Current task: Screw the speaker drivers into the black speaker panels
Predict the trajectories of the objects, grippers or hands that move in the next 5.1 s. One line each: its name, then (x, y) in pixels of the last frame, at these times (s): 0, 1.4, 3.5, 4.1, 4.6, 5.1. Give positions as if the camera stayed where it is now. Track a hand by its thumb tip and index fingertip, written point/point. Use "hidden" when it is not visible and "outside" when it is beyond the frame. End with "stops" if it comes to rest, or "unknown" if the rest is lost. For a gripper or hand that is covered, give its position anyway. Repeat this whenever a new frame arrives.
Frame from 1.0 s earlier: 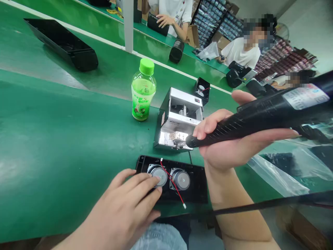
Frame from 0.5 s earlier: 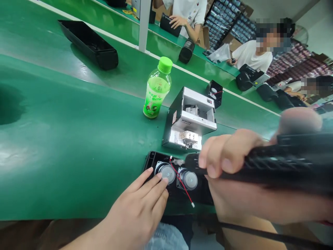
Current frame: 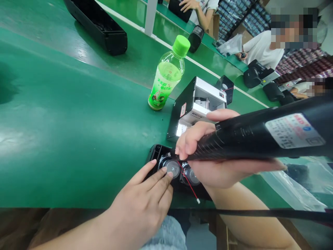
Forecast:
black electric screwdriver: (260, 135) hidden outside outside (248, 229) (215, 211)
left hand: (167, 194)/(173, 187) (160, 186)/(172, 172) (174, 176)/(165, 181) (189, 130)/(200, 102) (159, 188)/(159, 142) (161, 190)/(159, 144)

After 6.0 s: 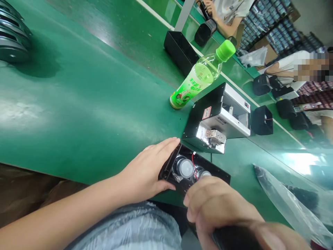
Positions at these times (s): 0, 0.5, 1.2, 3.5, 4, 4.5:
black electric screwdriver: hidden hidden outside hidden (288, 159) (324, 185)
black speaker panel with two drivers: (191, 172) (191, 172) (187, 170) hidden hidden outside

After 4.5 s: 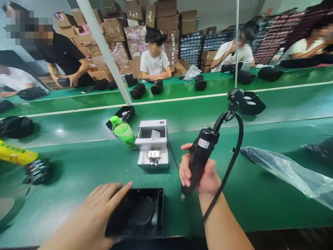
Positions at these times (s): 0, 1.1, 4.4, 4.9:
black electric screwdriver: (199, 160) (203, 155) (182, 150) (182, 150)
right hand: (212, 161)/(182, 149) (221, 152)/(191, 146) unknown

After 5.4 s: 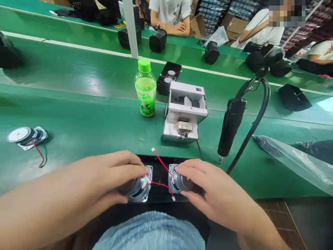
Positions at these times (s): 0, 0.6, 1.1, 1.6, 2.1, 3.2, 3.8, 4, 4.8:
black electric screwdriver: (231, 128) (231, 128) (231, 128) (231, 128) (231, 128) (231, 128) (231, 128) (231, 128) (264, 127)
round silver speaker driver: (181, 179) (175, 174) (173, 173) (174, 173) (174, 173) (174, 172) (174, 172) (177, 173) (177, 173)
right hand: (188, 187)/(175, 174) (181, 183)/(170, 172) (180, 181)/(170, 170) (182, 182)/(170, 170) (181, 181)/(171, 170) (180, 182)/(170, 170) (179, 183)/(170, 170) (198, 179)/(191, 164) (266, 133)/(244, 118)

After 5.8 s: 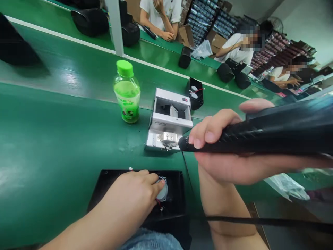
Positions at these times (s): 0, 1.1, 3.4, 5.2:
black electric screwdriver: (260, 133) (240, 175) (243, 129) outside
left hand: (151, 194)/(161, 186) (153, 199)/(160, 184) (157, 200)/(160, 184) (158, 198)/(160, 184)

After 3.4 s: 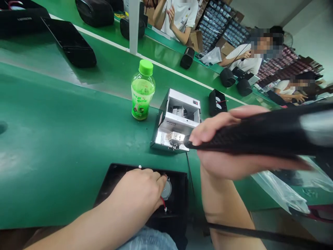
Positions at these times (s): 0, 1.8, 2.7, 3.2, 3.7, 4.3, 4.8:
black electric screwdriver: (263, 133) (229, 246) (267, 172) (233, 126) (215, 195) (203, 186) (193, 179)
left hand: (159, 196)/(163, 181) (161, 195)/(163, 182) (165, 219)/(163, 209) (161, 222)/(164, 211) (162, 221)/(163, 212) stops

